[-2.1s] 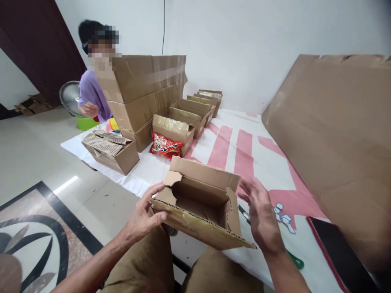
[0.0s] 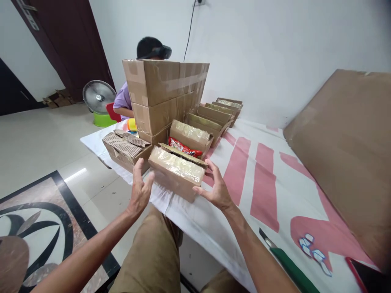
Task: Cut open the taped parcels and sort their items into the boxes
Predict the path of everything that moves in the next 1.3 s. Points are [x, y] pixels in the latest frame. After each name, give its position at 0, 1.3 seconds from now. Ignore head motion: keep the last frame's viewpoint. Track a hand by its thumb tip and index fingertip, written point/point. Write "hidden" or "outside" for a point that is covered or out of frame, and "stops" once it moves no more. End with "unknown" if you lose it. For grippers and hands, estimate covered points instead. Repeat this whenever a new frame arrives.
open cardboard box with torn flap: [178, 171] [180, 161]
left hand: [154, 173]/[145, 159] [182, 177]/[174, 165]
right hand: [194, 186]/[207, 158] [196, 191]/[203, 175]

